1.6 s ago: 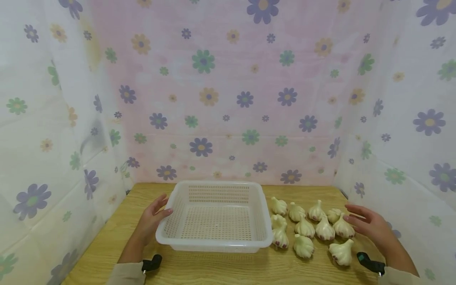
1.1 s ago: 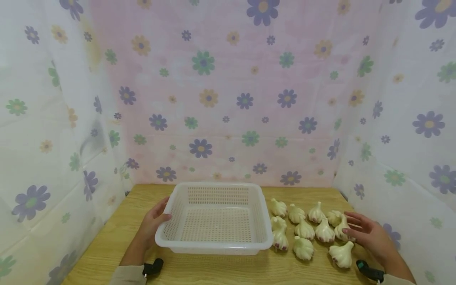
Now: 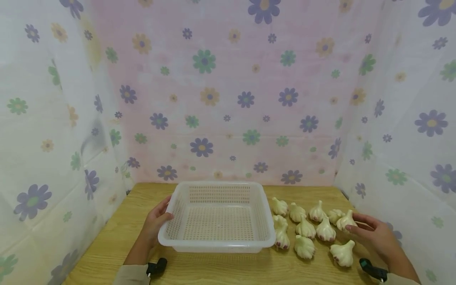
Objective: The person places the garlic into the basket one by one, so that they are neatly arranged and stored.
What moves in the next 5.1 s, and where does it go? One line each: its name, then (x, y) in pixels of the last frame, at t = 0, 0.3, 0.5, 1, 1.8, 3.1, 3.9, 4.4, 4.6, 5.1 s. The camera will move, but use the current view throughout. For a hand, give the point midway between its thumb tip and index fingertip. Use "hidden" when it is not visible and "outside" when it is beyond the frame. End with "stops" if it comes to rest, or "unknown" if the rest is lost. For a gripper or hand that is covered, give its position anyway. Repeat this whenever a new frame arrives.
white garlic bulb: (346, 223) (347, 217) (346, 212) (332, 198) (283, 190) (230, 195) (216, 200) (206, 204) (203, 206) (198, 205)
right hand: (355, 220) (354, 215) (353, 209) (342, 196) (290, 187) (235, 194) (220, 200) (212, 204) (209, 205) (204, 203)

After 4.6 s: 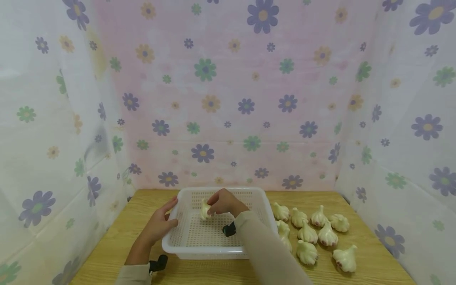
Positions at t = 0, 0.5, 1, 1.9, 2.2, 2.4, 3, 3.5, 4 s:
white garlic bulb: (205, 211) (199, 210) (198, 209) stops
right hand: (211, 210) (206, 209) (206, 208) (206, 207) (207, 207) (207, 205) (216, 193) (237, 191) (256, 193)

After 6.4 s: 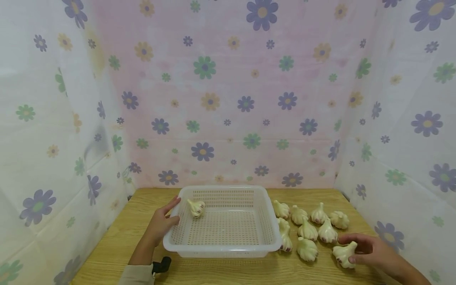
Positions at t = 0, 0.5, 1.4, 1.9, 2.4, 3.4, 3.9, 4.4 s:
white garlic bulb: (345, 255) (343, 254) (340, 242) (329, 225) (313, 214) (281, 198) (260, 196) (243, 196)
right hand: (350, 246) (348, 252) (345, 239) (335, 224) (319, 214) (289, 202) (263, 198) (246, 197)

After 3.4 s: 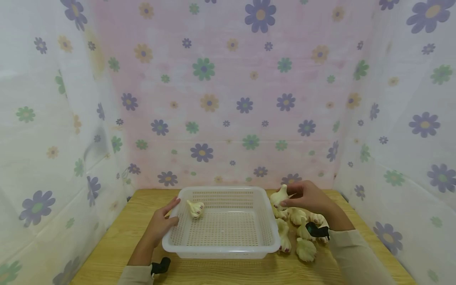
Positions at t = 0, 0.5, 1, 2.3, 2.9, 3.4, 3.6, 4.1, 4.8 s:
white garlic bulb: (280, 199) (259, 196) (242, 197) (221, 205) (213, 208) stops
right hand: (288, 203) (262, 198) (245, 198) (226, 204) (219, 206) stops

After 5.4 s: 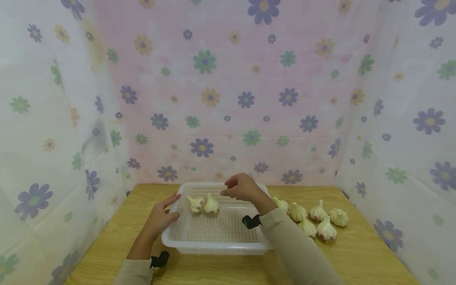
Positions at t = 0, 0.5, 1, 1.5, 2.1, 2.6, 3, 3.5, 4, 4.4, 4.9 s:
right hand: (227, 191) (250, 187) (286, 187) (308, 191) (340, 193) (344, 201) (343, 207) (341, 213) (341, 212) (341, 212) (342, 207)

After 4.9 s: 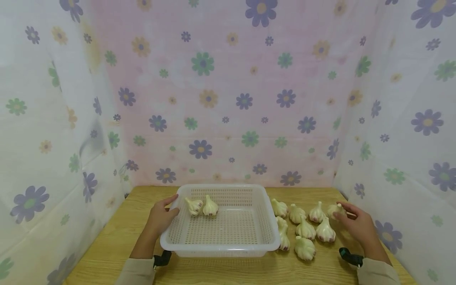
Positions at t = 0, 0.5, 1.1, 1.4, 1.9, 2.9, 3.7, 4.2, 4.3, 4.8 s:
white garlic bulb: (336, 211) (331, 204) (325, 198) (318, 194) (297, 184) (251, 188) (233, 198) (230, 204) (230, 204) (229, 209)
right hand: (341, 208) (341, 200) (334, 195) (326, 190) (305, 181) (255, 185) (236, 194) (234, 200) (234, 202) (235, 207)

